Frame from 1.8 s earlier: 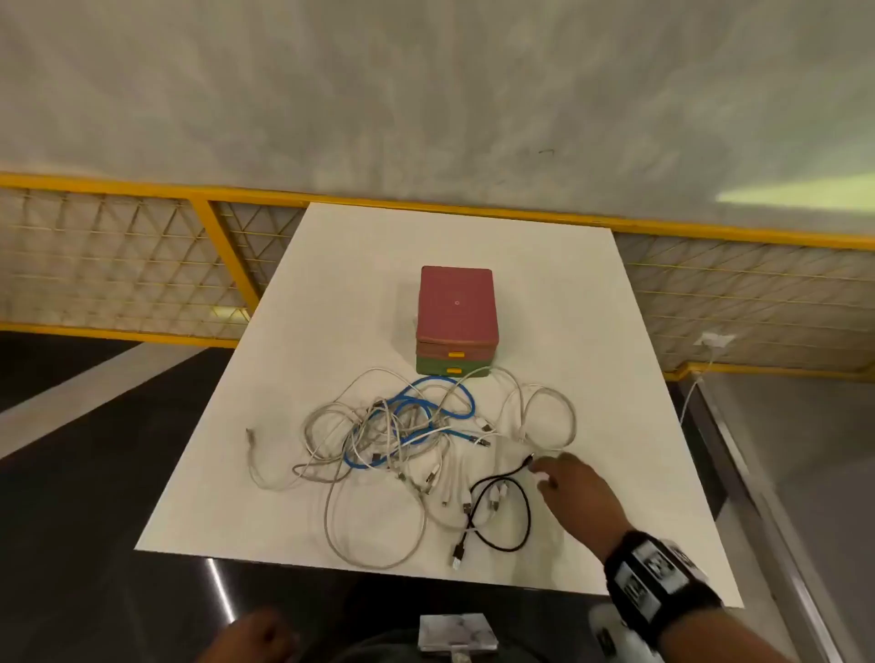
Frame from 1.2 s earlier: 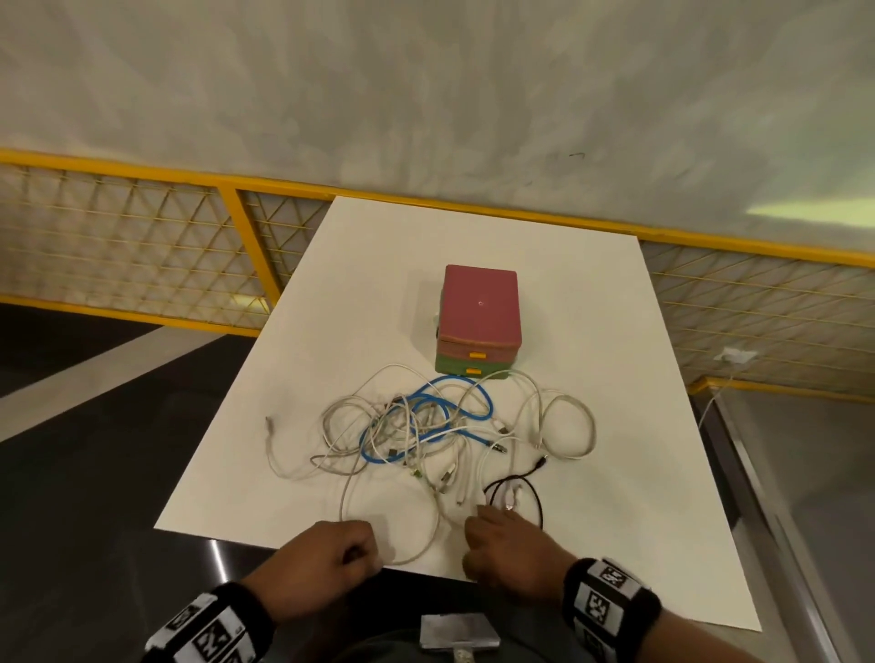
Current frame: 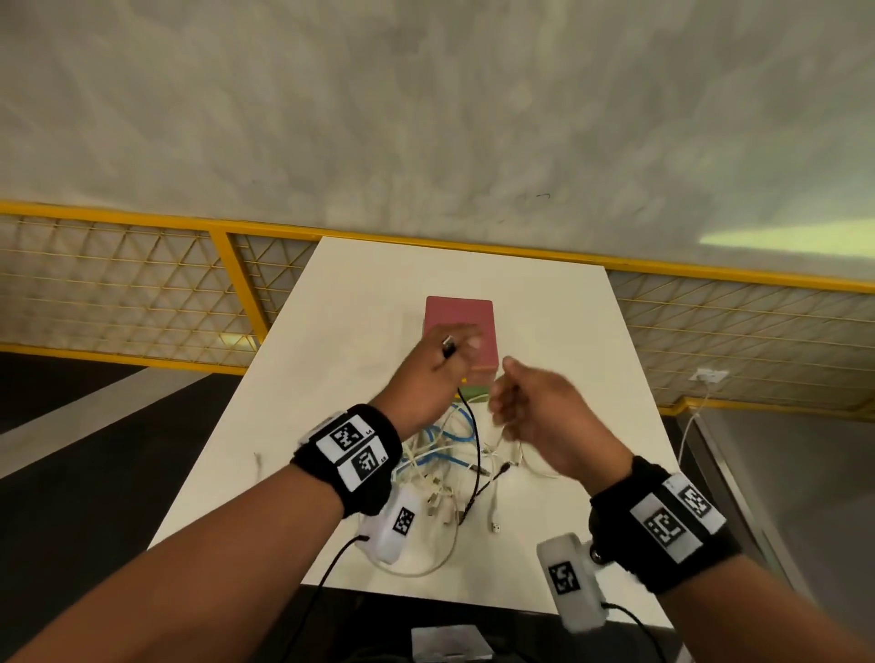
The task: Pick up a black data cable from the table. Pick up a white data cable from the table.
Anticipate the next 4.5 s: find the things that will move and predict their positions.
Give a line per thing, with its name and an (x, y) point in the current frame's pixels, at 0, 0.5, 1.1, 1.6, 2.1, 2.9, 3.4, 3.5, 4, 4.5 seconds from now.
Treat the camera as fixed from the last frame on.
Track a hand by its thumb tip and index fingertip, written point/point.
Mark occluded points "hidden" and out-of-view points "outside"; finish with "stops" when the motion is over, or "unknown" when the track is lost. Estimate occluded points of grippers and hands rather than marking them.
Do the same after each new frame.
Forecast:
black data cable: (477, 458) (462, 458) (388, 502) (373, 484) (423, 474) (446, 484) (321, 490) (323, 503) (329, 569) (393, 514)
white data cable: (466, 476) (466, 476) (466, 476) (443, 475) (476, 384) (469, 391) (466, 414) (467, 410) (472, 458) (462, 452)
left hand: (475, 341)/(485, 336) (419, 428)/(422, 465) (370, 368)/(399, 386) (404, 382)/(430, 396) (447, 329)/(462, 334) (453, 314)/(478, 347) (407, 394)/(407, 427) (444, 354)/(441, 375) (397, 578)/(380, 568) (479, 423)/(475, 422)
right hand: (504, 360)/(491, 395) (546, 364)/(543, 366) (519, 638)/(453, 604) (475, 505)/(466, 504) (487, 336)/(496, 337) (492, 374)/(485, 387) (499, 362)/(493, 356) (478, 366)/(467, 364) (502, 381)/(493, 375) (459, 396)/(435, 394)

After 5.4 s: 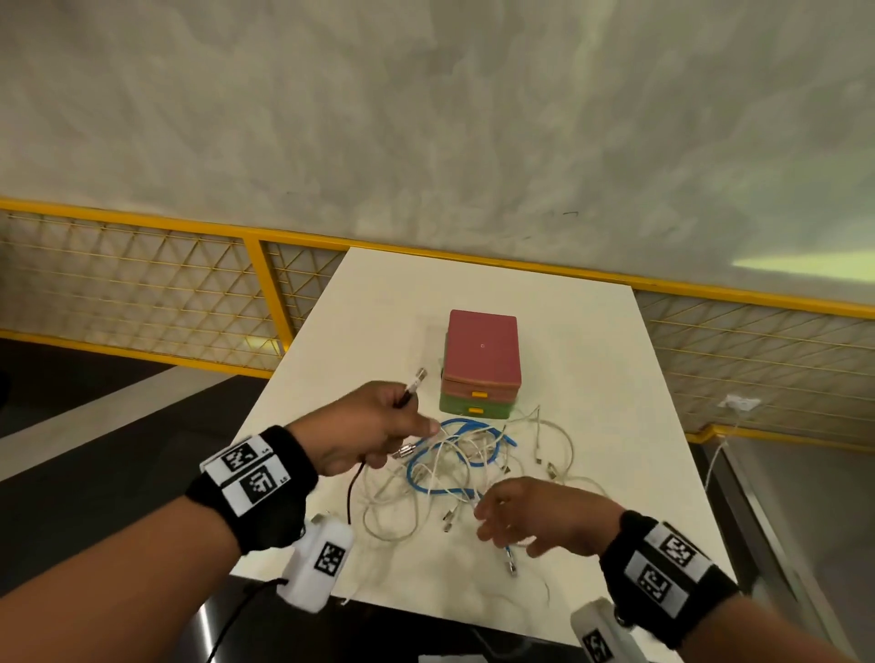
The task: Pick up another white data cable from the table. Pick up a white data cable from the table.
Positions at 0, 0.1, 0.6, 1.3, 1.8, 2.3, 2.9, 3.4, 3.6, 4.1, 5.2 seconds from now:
black data cable: (350, 495) (366, 487) (431, 491) (419, 485) (413, 501) (416, 466) (474, 447) (427, 491) (374, 545) (337, 543) (408, 486)
white data cable: (369, 513) (415, 527) (460, 506) hidden hidden (429, 502) (440, 520) (451, 537) hidden hidden hidden
white data cable: hidden hidden (488, 450) (498, 442) (483, 476) (501, 425) (508, 368) (482, 393) (488, 399) (466, 427) (467, 463)
left hand: (435, 430)/(393, 414) (443, 402)/(400, 396) (470, 386)/(458, 404) (476, 377)/(457, 390) (469, 394)/(443, 404) (475, 344)/(484, 357) (521, 289)/(539, 309) (479, 358)/(461, 386) (464, 466)/(431, 479) (500, 372)/(494, 375) (497, 415)/(494, 420)
right hand: (495, 521)/(480, 523) (505, 502)/(495, 506) (497, 462)/(501, 455) (534, 423)/(521, 417) (499, 487)/(510, 477) (524, 395)/(523, 391) (529, 262)/(519, 269) (507, 334)/(495, 343) (502, 355)/(490, 352) (487, 360)/(461, 358) (499, 357)/(477, 362)

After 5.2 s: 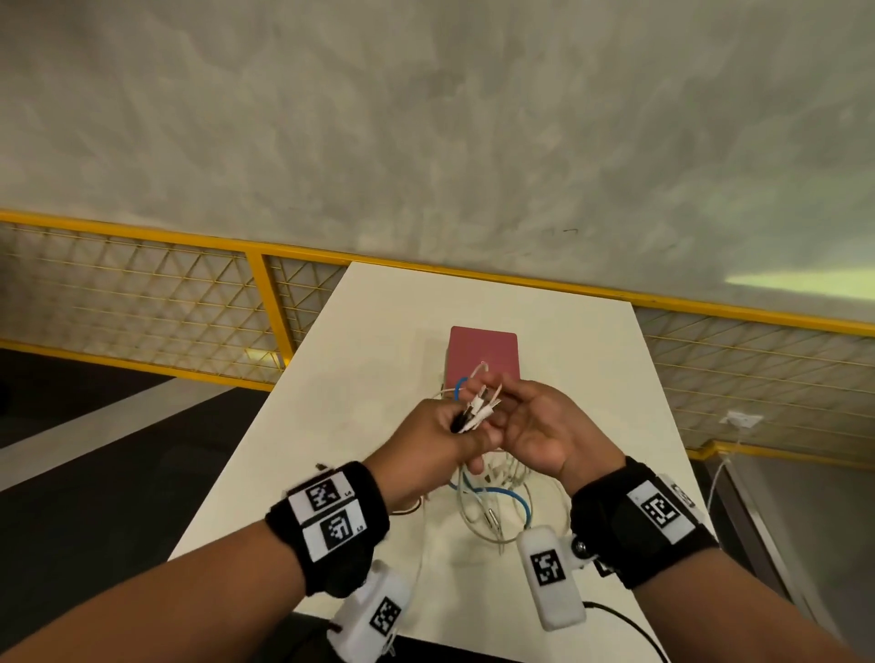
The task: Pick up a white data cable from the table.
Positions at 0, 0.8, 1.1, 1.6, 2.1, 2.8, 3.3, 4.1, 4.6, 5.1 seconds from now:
black data cable: (407, 510) (418, 530) (417, 560) (392, 523) (452, 492) (437, 496) (454, 451) (457, 509) (402, 468) (423, 527)
white data cable: hidden hidden (418, 588) (390, 565) (411, 539) (399, 523) hidden hidden hidden hidden
white data cable: (468, 485) (481, 519) (507, 479) (460, 567) (424, 545) (416, 522) hidden hidden hidden hidden
white data cable: hidden hidden hidden hidden (481, 515) (476, 484) (511, 392) (493, 419) (503, 351) (490, 463)
left hand: (498, 437)/(495, 443) (496, 417)/(496, 422) (489, 507)/(491, 505) (435, 409)/(431, 418) (436, 339)/(462, 371) (438, 362)/(454, 384) (515, 317)/(528, 331) (493, 358)/(488, 403) (474, 313)/(442, 341) (488, 392)/(476, 426)
right hand: (500, 377)/(478, 382) (475, 402)/(461, 398) (505, 398)/(496, 397) (484, 517)/(487, 533) (474, 491)/(472, 500) (469, 472)/(460, 469) (523, 313)/(526, 306) (496, 383)/(471, 389) (515, 421)/(511, 406) (472, 409)/(454, 405)

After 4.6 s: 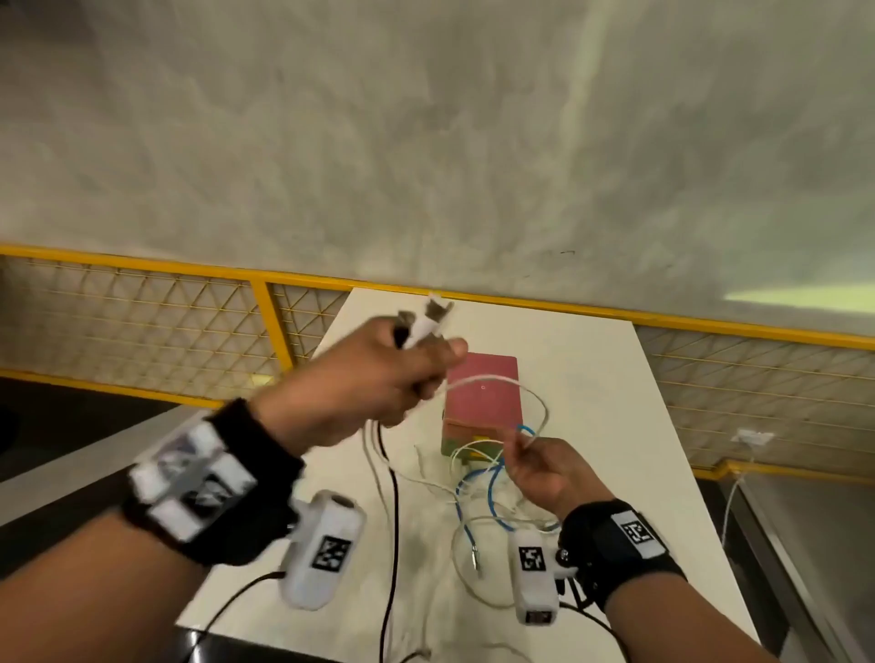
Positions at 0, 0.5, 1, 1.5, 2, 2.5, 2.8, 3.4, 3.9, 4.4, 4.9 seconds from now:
black data cable: (395, 506) (421, 562) (378, 632) (410, 565) (348, 632) (416, 582) (414, 579) (385, 550) (406, 536) (425, 517) (456, 535)
white data cable: (499, 380) (490, 494) (521, 496) (507, 525) (484, 523) (487, 538) (490, 546) (437, 572) (435, 583) (440, 587) hidden
white data cable: hidden hidden hidden hidden hidden hidden hidden (557, 475) (557, 475) (554, 462) (499, 463)
left hand: (465, 348)/(434, 376) (485, 422)/(474, 456) (436, 631)/(442, 624) (502, 476)/(509, 465) (429, 595)/(421, 574) (505, 476)/(508, 472) (507, 525)/(500, 516) (427, 412)/(387, 406) (438, 396)/(457, 405) (478, 398)/(494, 390) (505, 380)/(530, 394)
right hand: (516, 448)/(511, 432) (471, 438)/(453, 434) (528, 443)/(521, 438) (478, 439)/(461, 443) (536, 440)/(522, 439) (489, 436)/(465, 445) (511, 431)/(495, 435) (466, 629)/(460, 643) (605, 467)/(604, 465) (600, 503)/(590, 485) (514, 409)/(525, 379)

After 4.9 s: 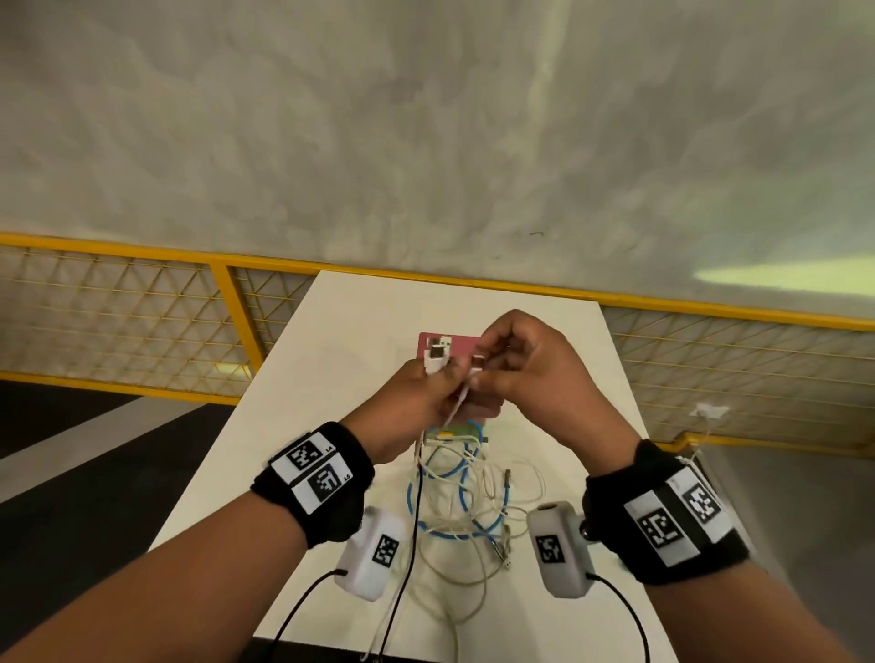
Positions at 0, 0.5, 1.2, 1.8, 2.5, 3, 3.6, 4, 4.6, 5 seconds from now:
black data cable: (417, 513) (409, 500) (284, 561) (312, 570) (345, 581) (355, 541) (371, 511) (372, 500) (414, 477) (420, 495)
white data cable: (454, 437) (432, 418) (455, 463) (444, 479) (458, 472) (399, 555) (396, 511) (394, 486) hidden hidden
white data cable: hidden hidden hidden hidden hidden (505, 488) (505, 488) (497, 486) (488, 413) (452, 476)
left hand: (465, 357)/(491, 371) (427, 333)/(453, 352) (359, 435)/(353, 469) (357, 588)/(361, 571) (424, 518)/(421, 498) (411, 402)/(402, 403) (394, 357)/(417, 382) (393, 365)/(413, 387) (449, 338)/(472, 342) (447, 341)/(469, 338)
right hand: (474, 386)/(484, 355) (467, 394)/(446, 434) (475, 391)/(465, 390) (480, 396)/(470, 391) (480, 401)/(472, 400) (436, 597)/(439, 597) (543, 450)/(550, 460) (527, 461)/(538, 471) (501, 340)/(498, 342) (450, 356)/(442, 370)

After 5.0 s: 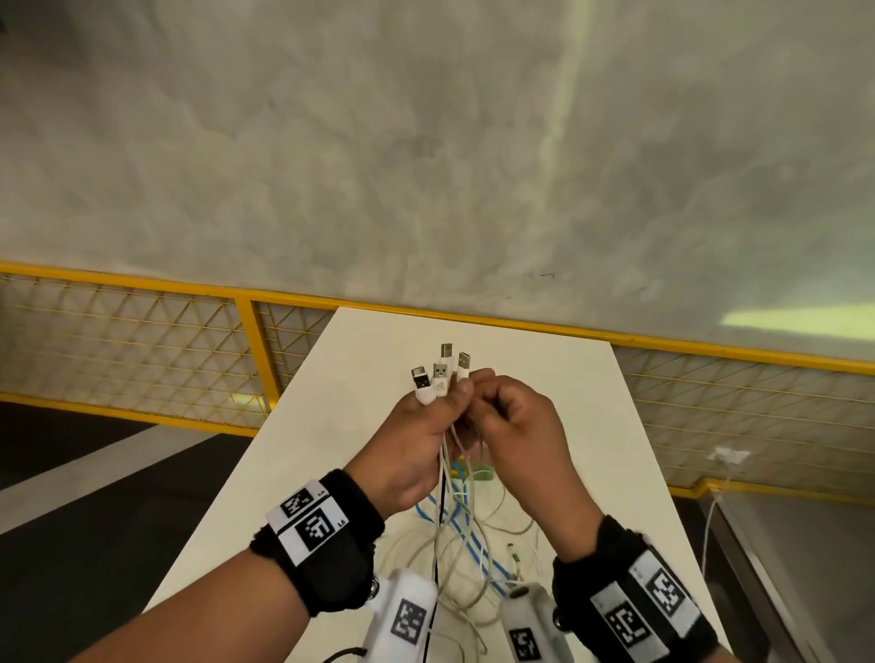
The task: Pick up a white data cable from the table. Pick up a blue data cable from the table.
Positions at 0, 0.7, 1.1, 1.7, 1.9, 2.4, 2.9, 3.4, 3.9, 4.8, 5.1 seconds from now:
black data cable: (437, 533) (377, 621) (330, 583) (314, 656) (325, 614) (374, 579) (364, 599) (369, 589) (379, 589) hidden hidden
white data cable: (476, 513) (488, 463) (456, 494) (467, 523) (467, 571) (440, 519) (485, 624) (427, 620) (420, 579) (446, 531) (454, 546)
blue data cable: (468, 533) (468, 533) (468, 533) (468, 533) (468, 533) (468, 533) (468, 533) (468, 533) (460, 514) (478, 517) (460, 509)
left hand: (465, 382)/(486, 379) (428, 487)/(423, 514) (412, 441)/(404, 454) (395, 638)/(397, 626) (414, 473)/(401, 481) (466, 495)/(468, 478) (413, 443)/(403, 445) (411, 429)/(408, 436) (416, 416)/(427, 430) (481, 408)/(509, 429) (455, 380)/(475, 402)
right hand: (468, 396)/(461, 410) (519, 416)/(511, 419) (488, 428)/(470, 428) (509, 395)/(502, 393) (504, 408)/(498, 403) (506, 404)/(493, 404) (491, 484)/(482, 487) (485, 625)/(463, 608) (522, 565)/(518, 556) (479, 393)/(485, 368) (511, 386)/(494, 391)

